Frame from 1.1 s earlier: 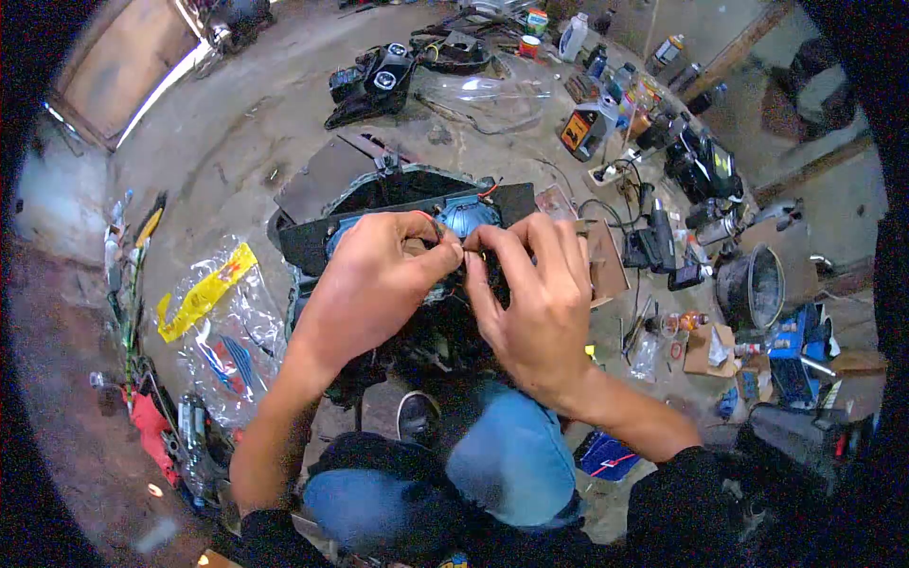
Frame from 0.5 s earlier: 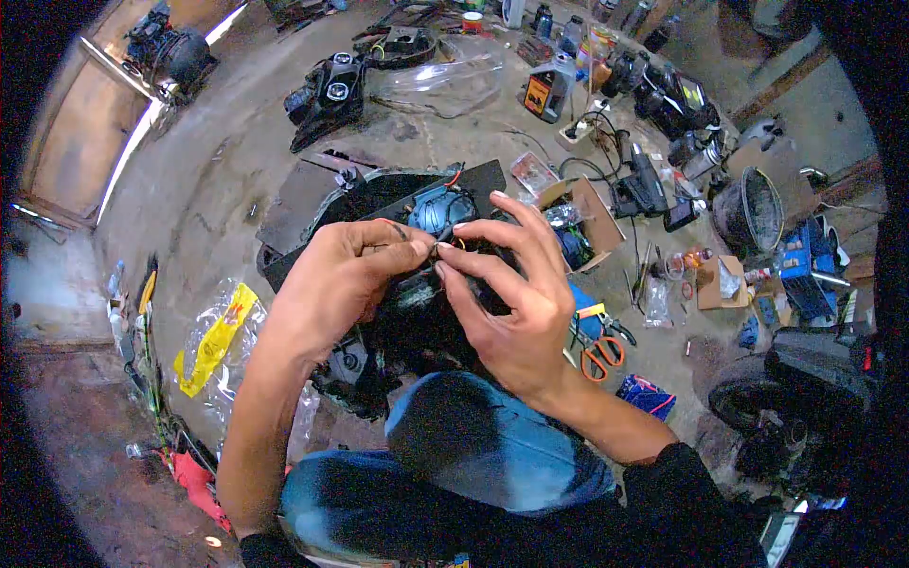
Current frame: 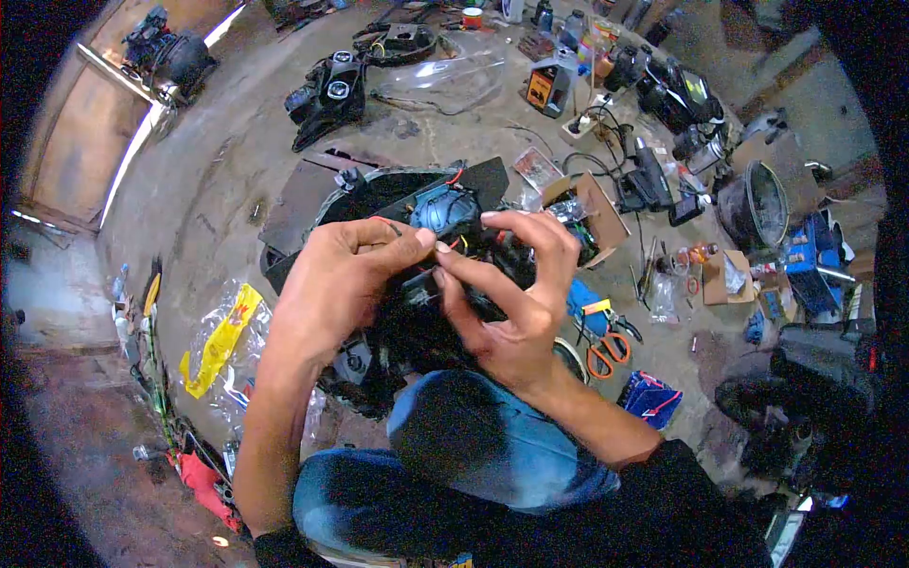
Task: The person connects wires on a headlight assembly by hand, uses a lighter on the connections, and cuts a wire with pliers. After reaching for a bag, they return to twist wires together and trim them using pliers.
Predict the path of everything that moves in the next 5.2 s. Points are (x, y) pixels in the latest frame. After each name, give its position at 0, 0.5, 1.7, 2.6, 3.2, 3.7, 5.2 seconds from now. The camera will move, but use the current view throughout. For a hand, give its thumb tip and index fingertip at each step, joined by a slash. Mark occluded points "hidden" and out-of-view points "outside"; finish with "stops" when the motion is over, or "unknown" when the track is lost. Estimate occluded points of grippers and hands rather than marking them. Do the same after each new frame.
teal-handled pliers: (616, 322) (616, 322) hidden (456, 354) (464, 322) (451, 323) (434, 327)
left hand: (426, 233)/(425, 259) (430, 233)/(428, 252) (422, 246)/(418, 266) (421, 248)/(416, 268) (424, 252)/(419, 268) (422, 251)/(416, 263) (420, 245)/(417, 260)
right hand: (451, 280)/(452, 253) (456, 331)/(452, 268) (620, 341)/(634, 318) (475, 407)/(462, 354) (484, 368)/(465, 291) (482, 370)/(452, 302) (465, 346)/(448, 323)

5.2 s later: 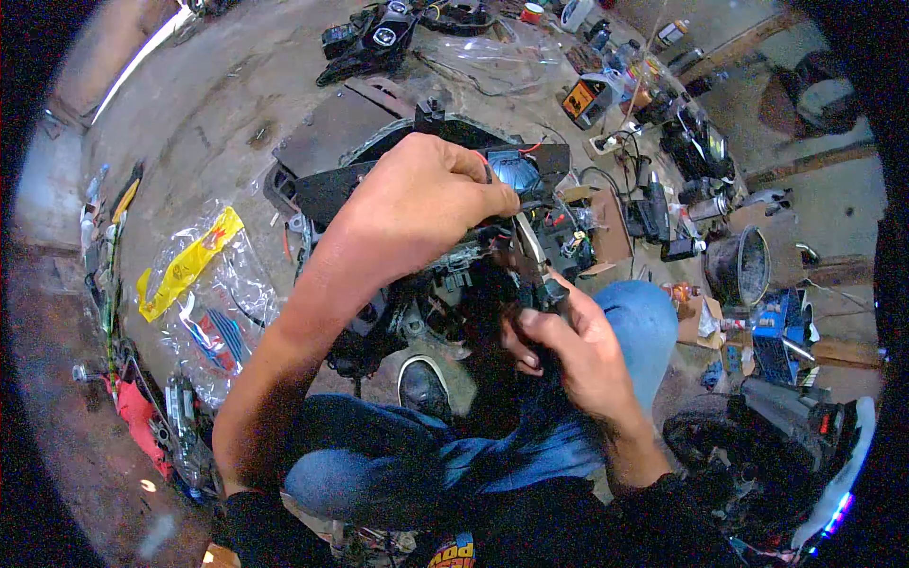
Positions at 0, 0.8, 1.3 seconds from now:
left hand: (505, 198)/(486, 214) (530, 215)/(502, 229) (532, 203)/(515, 208)
right hand: (523, 314)/(503, 287) (511, 310)/(531, 293) (561, 277)/(511, 321)

